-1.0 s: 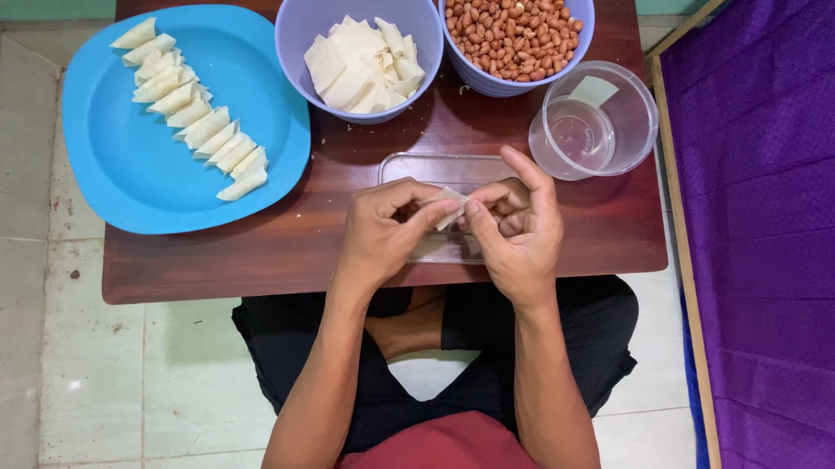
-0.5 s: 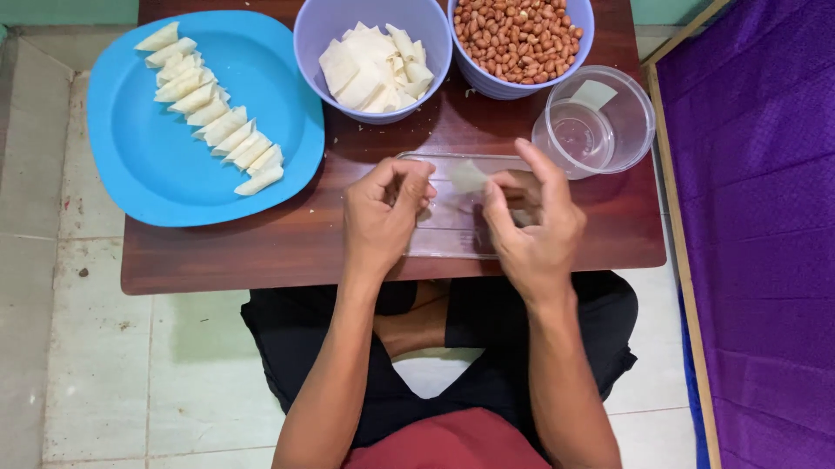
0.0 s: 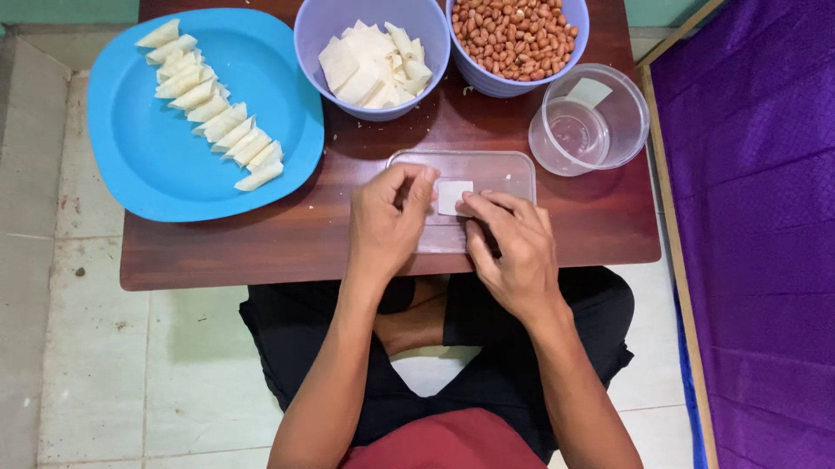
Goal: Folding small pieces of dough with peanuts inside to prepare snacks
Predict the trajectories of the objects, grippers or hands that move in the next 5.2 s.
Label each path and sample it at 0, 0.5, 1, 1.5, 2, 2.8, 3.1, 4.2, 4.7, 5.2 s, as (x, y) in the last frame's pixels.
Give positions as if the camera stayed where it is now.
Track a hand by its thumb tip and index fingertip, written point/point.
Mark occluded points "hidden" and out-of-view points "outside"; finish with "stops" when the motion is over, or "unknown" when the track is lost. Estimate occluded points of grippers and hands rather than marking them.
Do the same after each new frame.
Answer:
left hand: (429, 168)/(438, 177) (450, 148)/(455, 160) (453, 20)/outside (461, 26)/outside (471, 205)/(476, 193) (465, 222)/(461, 219) (461, 221)/(459, 215) (456, 223)/(452, 217) (456, 222)/(453, 206) (456, 221)/(453, 214)
right hand: (470, 223)/(463, 198) (494, 191)/(499, 193) (481, 50)/(466, 43) (485, 42)/(480, 39) (490, 209)/(482, 204) (474, 217)/(471, 213) (466, 223)/(463, 215) (463, 221)/(461, 203) (462, 222)/(464, 211) (465, 222)/(460, 217)

